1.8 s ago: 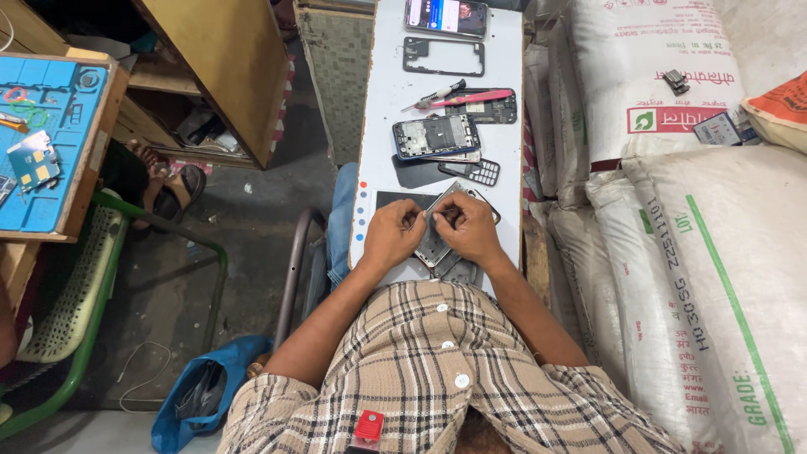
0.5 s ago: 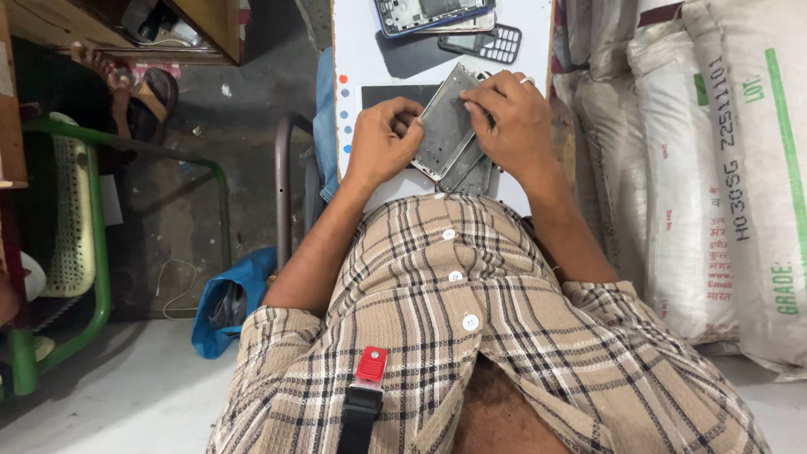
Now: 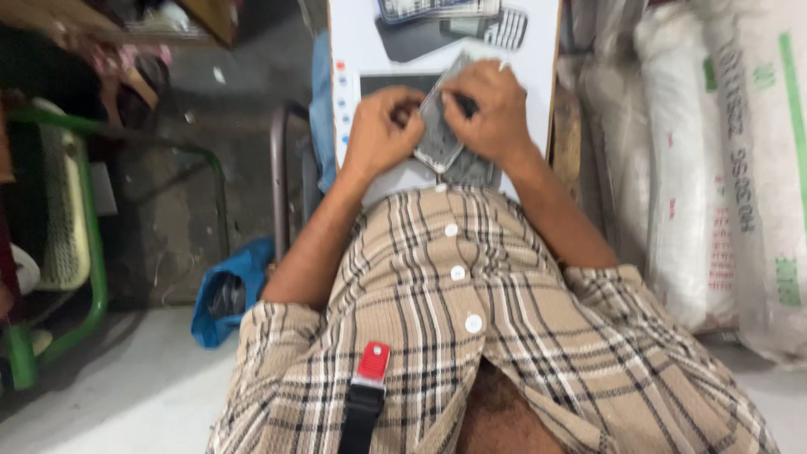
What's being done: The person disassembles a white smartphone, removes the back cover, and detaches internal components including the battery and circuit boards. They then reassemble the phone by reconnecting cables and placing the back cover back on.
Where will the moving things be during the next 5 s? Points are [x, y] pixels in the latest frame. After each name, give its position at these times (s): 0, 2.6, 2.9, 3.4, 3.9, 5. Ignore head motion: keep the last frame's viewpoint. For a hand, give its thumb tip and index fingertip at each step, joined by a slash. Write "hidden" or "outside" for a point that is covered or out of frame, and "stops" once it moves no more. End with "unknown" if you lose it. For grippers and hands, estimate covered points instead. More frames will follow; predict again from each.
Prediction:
white smartphone frame with grey metal plate: [446, 121] [457, 114] [455, 105] [459, 98] [461, 146] [457, 125]
thin metal scraper blade: [450, 91] [496, 69] [499, 68] [504, 66] hidden [463, 81]
left hand: [417, 114]/[422, 101] [418, 111]/[416, 110] [410, 111]/[410, 106] [434, 143]/[417, 102] [419, 158]/[432, 79] [431, 156]/[436, 77]
right hand: [446, 98]/[447, 90] [491, 65]/[499, 59] [512, 49]/[518, 45] [491, 69]/[491, 62] [460, 112]/[458, 109] [467, 87]/[465, 66]

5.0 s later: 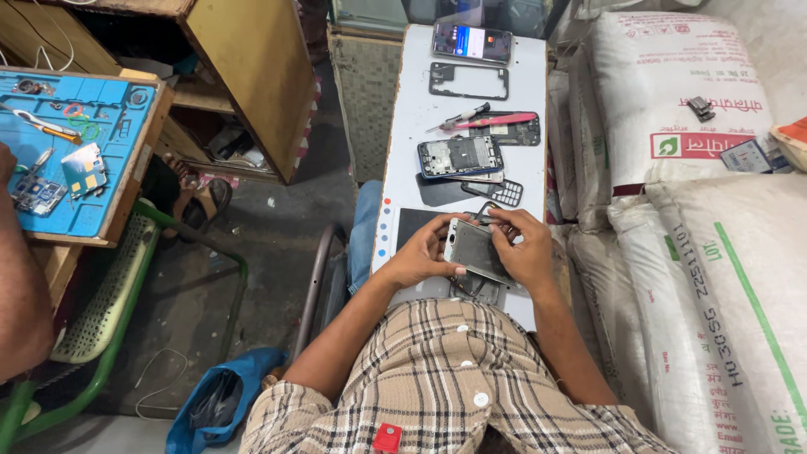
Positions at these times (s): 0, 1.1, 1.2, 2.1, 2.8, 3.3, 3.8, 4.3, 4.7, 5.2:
thin metal scraper blade: [489, 222] [493, 225] [495, 221] [476, 234] [469, 250] [474, 255] [479, 247] [479, 245] [469, 246] [485, 229]
right hand: [492, 226]/[491, 212] [495, 229]/[493, 220] [497, 227]/[496, 219] [470, 233]/[473, 226] [467, 251]/[468, 245] [469, 257]/[471, 253] [473, 246]/[474, 245] [476, 246]/[476, 241] [474, 245]/[477, 243] [478, 229]/[478, 224]

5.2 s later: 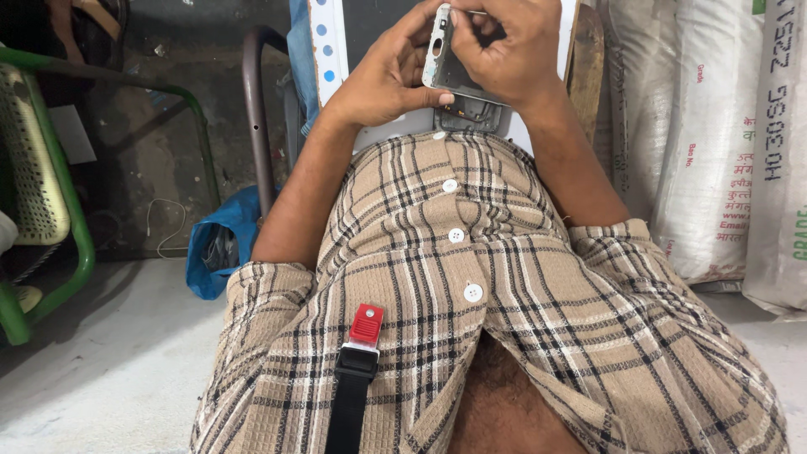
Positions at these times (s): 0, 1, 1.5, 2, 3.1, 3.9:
white smartphone frame with grey metal plate: [482, 59] [481, 60] [479, 46] [475, 18] [465, 33] [463, 33]
thin metal scraper blade: [469, 13] [469, 13] [449, 19] outside outside [462, 31]
left hand: [451, 103]/outside [449, 101]/[448, 0] [451, 96]/outside [441, 76]/outside [439, 68]/outside [444, 53]/[433, 13]
right hand: [458, 15]/[457, 5] [455, 16]/[459, 11] [458, 21]/[464, 15] outside [531, 4]/outside [484, 41]/[477, 18]

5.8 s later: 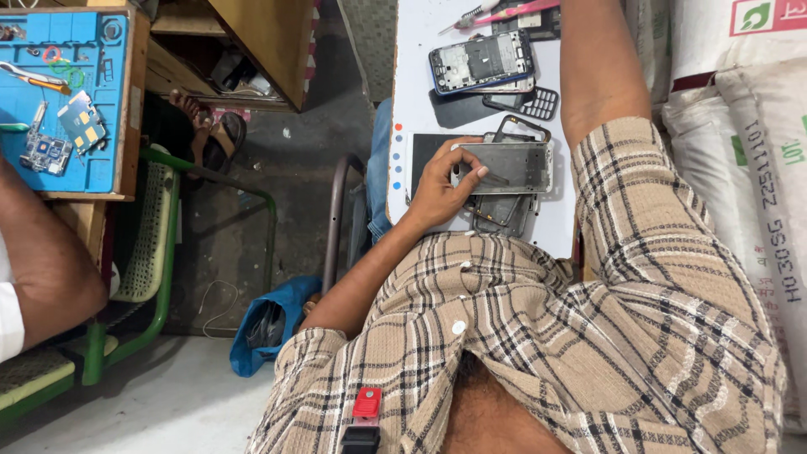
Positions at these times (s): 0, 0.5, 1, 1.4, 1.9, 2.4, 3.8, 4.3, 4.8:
white smartphone frame with grey metal plate: [507, 168] [508, 165] [498, 171] [496, 162] [491, 164] [492, 162] stops
left hand: [485, 171]/[476, 171] [484, 169]/[475, 168] [477, 172]/[470, 172] [472, 164]/[466, 164] [471, 168]/[465, 166] [473, 167]/[468, 166] [478, 171]/[470, 166] [479, 179]/[471, 168] [468, 179]/[471, 166]

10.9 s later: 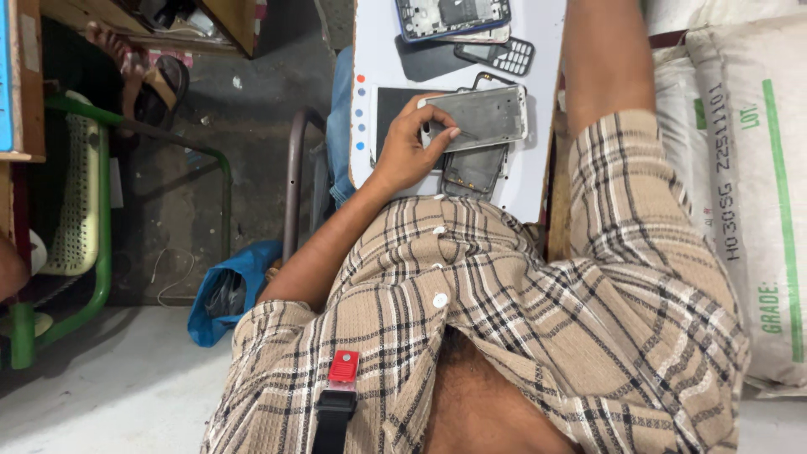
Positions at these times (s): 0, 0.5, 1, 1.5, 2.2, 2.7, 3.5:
thin metal scraper blade: [465, 134] [465, 133] [458, 127] [460, 131] [484, 112] [485, 139] [523, 119]
left hand: [456, 135]/[448, 127] [453, 133]/[446, 126] [445, 122]/[441, 118] [449, 128]/[442, 124] [447, 139]/[442, 93] [456, 149]/[455, 109] [450, 160]/[435, 98]

